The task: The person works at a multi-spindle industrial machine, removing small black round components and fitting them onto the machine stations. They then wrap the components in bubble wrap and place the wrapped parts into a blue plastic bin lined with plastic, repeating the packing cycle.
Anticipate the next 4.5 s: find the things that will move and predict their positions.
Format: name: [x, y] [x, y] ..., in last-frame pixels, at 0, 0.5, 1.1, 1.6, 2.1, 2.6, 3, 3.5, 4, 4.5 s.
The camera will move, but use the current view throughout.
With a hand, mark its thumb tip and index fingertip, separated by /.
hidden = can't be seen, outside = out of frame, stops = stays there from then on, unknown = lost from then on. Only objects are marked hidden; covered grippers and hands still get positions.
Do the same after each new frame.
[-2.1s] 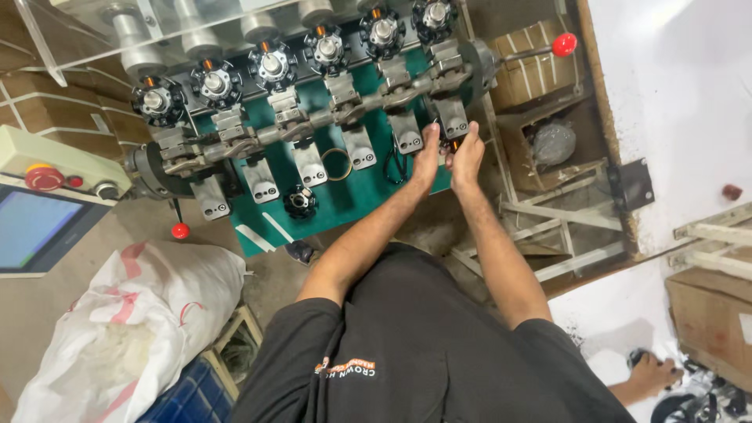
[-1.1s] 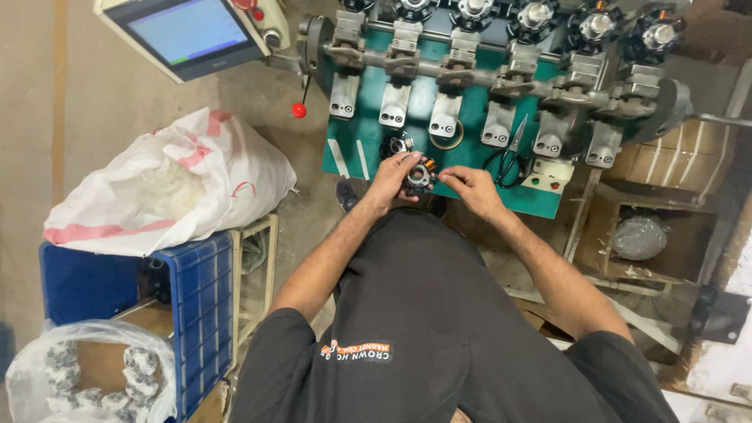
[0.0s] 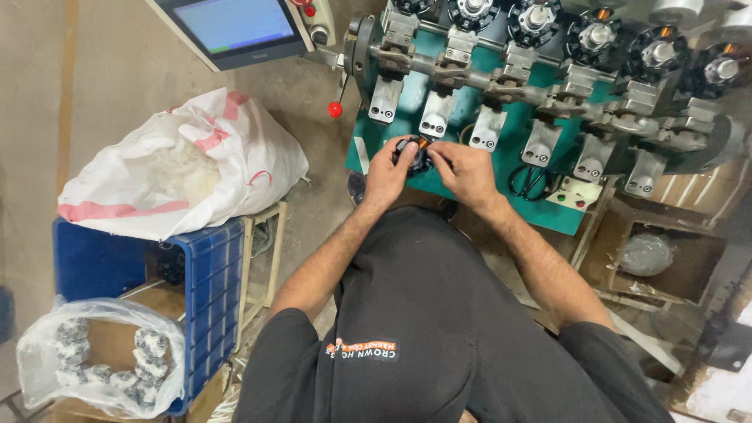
black stator with copper winding: [414, 154] [355, 150] [351, 182] [429, 186] [411, 202] [418, 154] [477, 236] outside outside hidden
black round stator: [423, 151] [423, 151] [423, 151] [423, 151] [423, 151] [424, 146] [477, 222] outside outside hidden
strip of white tape: [384, 156] [384, 156] [378, 176] [433, 175] [411, 202] hidden hidden hidden hidden hidden
left hand: [414, 145]/[416, 139] [365, 157]/[364, 153] [368, 191]/[362, 167] [427, 190]/[432, 158] [419, 201]/[416, 191] [432, 139]/[419, 126] [443, 217]/[444, 211] [476, 215]/[473, 206] [435, 203]/[425, 197] [364, 245]/[362, 243]
right hand: [431, 154]/[430, 147] [385, 183]/[385, 184] [396, 188]/[405, 196] [444, 192]/[451, 174] [417, 201]/[428, 197] [418, 139]/[422, 152] [474, 217]/[464, 217] outside [668, 343]/[668, 339] [420, 207]/[418, 198]

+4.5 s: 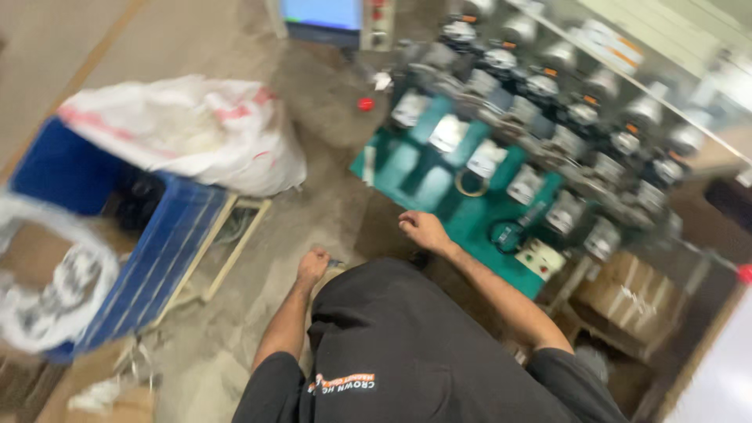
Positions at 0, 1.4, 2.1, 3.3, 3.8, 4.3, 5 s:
plastic-wrapped stator: hidden [67, 250] [71, 205] hidden hidden hidden hidden
plastic-wrapped stator: hidden [41, 282] [41, 282] [85, 216] hidden hidden hidden
plastic-wrapped stator: hidden outside outside outside outside outside [43, 197]
bunch of clear plastic wrappers: hidden hidden hidden [108, 196] [116, 190] [118, 180] [83, 200]
left hand: [334, 246]/[332, 246] [84, 244]/[76, 254] [57, 227]/[60, 238] [23, 221]/[18, 220] outside/[6, 222] outside outside/[0, 198]
right hand: [400, 221]/[401, 216] [124, 179]/[130, 184] [85, 181]/[87, 185] [67, 206]/[72, 208] [99, 190]/[98, 190] [105, 172]/[96, 174] [54, 198]/[66, 200]

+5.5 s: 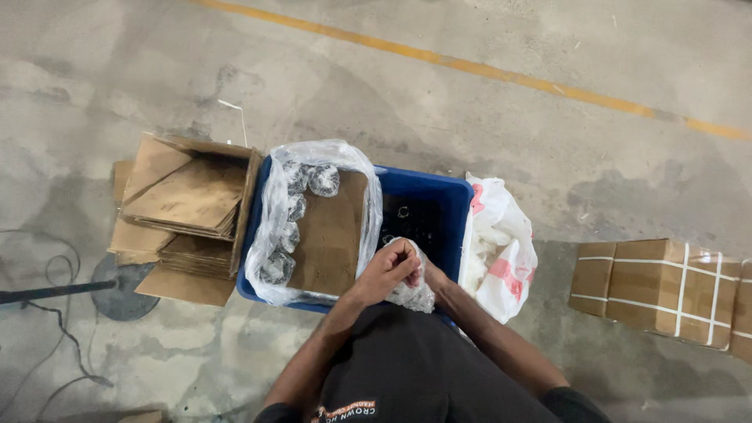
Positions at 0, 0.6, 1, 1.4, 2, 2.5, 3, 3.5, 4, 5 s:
plastic-wrapped stator: [323, 180] [323, 180] [323, 180] [321, 177] [340, 186] [394, 242] hidden hidden hidden hidden
plastic-wrapped stator: [294, 177] [294, 177] [294, 177] [294, 177] [294, 177] [294, 177] [293, 174] [296, 176] [358, 236] [411, 284]
bunch of clear plastic wrappers: [414, 294] [423, 280] [416, 255] [438, 288] [403, 269] [404, 277] [425, 293] [415, 290] [382, 270] [443, 292]
left hand: [415, 258]/[411, 263] [401, 270]/[400, 256] [423, 241]/[420, 239] [339, 191]/[335, 195] [334, 175]/[328, 184] [388, 263]/[401, 246] [301, 183]/[298, 185] [292, 164]/[287, 170] [340, 232]/[338, 237] [288, 204]/[279, 207]
right hand: [403, 251]/[400, 262] [412, 250]/[416, 247] [414, 237]/[410, 226] [439, 261]/[430, 255] [396, 230]/[384, 229] [404, 246]/[392, 248] [415, 279]/[418, 285] [411, 268]/[406, 265] [375, 235]/[363, 235] [432, 272]/[436, 267]

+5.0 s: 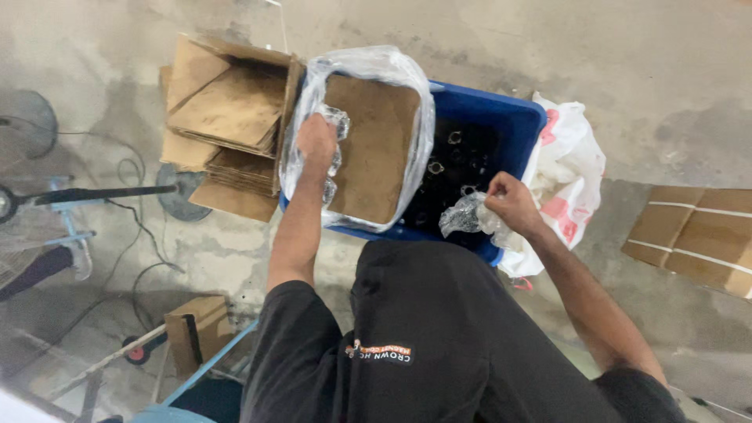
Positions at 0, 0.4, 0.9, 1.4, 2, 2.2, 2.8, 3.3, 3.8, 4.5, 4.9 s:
plastic-wrapped stator: [461, 216] [456, 172] [456, 172] [456, 172] [465, 192] [468, 198] [477, 218] hidden hidden hidden hidden
plastic-wrapped stator: [334, 122] [334, 125] [423, 160] hidden hidden hidden hidden hidden hidden hidden hidden
bunch of clear plastic wrappers: [493, 226] [502, 211] [437, 207] [457, 239] [491, 274] [499, 280] [462, 244] [519, 212] hidden hidden hidden
left hand: [333, 119]/[323, 121] [334, 116]/[323, 122] [393, 156]/[393, 161] [440, 235]/[437, 241] [453, 155]/[452, 155] [452, 159]/[453, 160] [457, 227]/[458, 216] [437, 216]/[436, 198] [427, 219]/[432, 206] [452, 193]/[430, 168] [442, 174]/[420, 161]
right hand: [485, 204]/[489, 199] [499, 188]/[497, 182] [445, 168]/[430, 163] [463, 220]/[460, 217] [500, 267]/[502, 251] [507, 274]/[511, 255] [463, 228]/[460, 220] [509, 207]/[518, 193] [478, 222]/[479, 208] [519, 228]/[519, 221] [455, 246]/[458, 234]

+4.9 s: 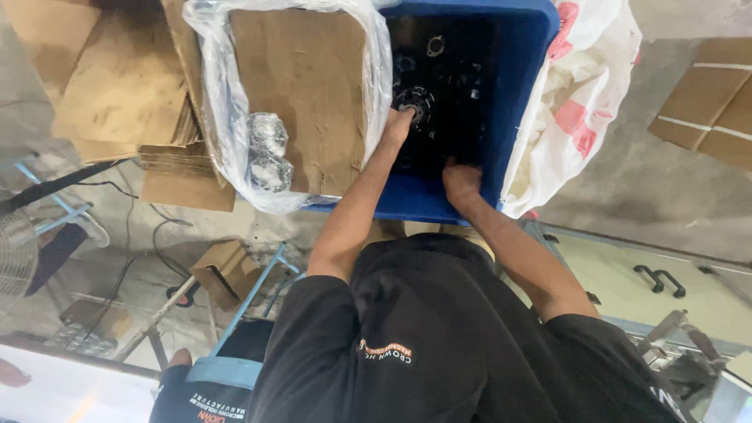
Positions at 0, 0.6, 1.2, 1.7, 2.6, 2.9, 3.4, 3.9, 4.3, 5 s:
black round stator: [412, 105] [390, 141] [357, 152] [372, 146] [472, 216] [498, 290] [528, 354] [535, 376] [537, 383] [537, 383]
black round stator: hidden [351, 143] [321, 156] [334, 154] [458, 199] [497, 271] [523, 342] [521, 372] [519, 395] [521, 397]
black round stator: hidden hidden hidden [436, 131] [502, 296] [515, 389] outside outside outside outside
black round stator: hidden hidden hidden hidden [505, 293] [505, 384] outside hidden hidden hidden
left hand: [420, 97]/[390, 81] [345, 128]/[372, 120] [318, 144]/[344, 135] [328, 142]/[360, 135] [467, 212]/[480, 210] [503, 285]/[506, 283] [536, 369]/[540, 357] [549, 394]/[567, 378] [520, 417]/[528, 408] outside
right hand: [448, 177]/[450, 162] [394, 153]/[398, 139] [431, 119]/[443, 90] [437, 116]/[453, 101] [488, 266]/[501, 262] [495, 353]/[507, 347] [520, 399]/[515, 394] [538, 407]/[534, 406] [520, 418]/[522, 409] outside

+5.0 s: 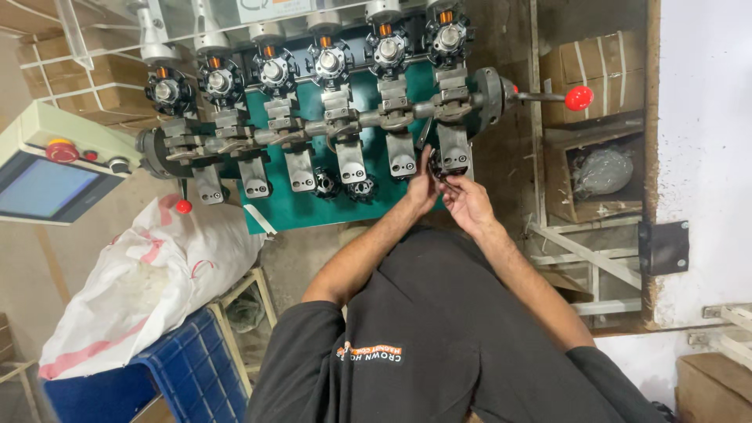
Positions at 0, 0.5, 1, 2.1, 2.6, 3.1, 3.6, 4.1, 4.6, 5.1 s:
black round stator: [360, 188] [360, 188] [360, 188] [360, 188] [355, 185] [375, 202] [356, 174] stops
black round stator: hidden hidden [359, 186] [404, 168] stops
left hand: [429, 142]/[456, 145] [435, 134]/[472, 138] [387, 193]/[376, 166] [391, 144]/[425, 146] [375, 187]/[377, 165] [360, 171]/[381, 187] [341, 143]/[377, 145] [350, 185]/[340, 163] [290, 167]/[312, 165] [303, 157]/[334, 157]
right hand: [453, 177]/[449, 177] [461, 175]/[456, 173] [412, 196]/[408, 192] [419, 177]/[413, 177] [406, 202]/[403, 198] [384, 207]/[382, 208] [361, 179]/[359, 178] [378, 200]/[374, 198] [323, 194]/[321, 196] [324, 198]/[318, 194]

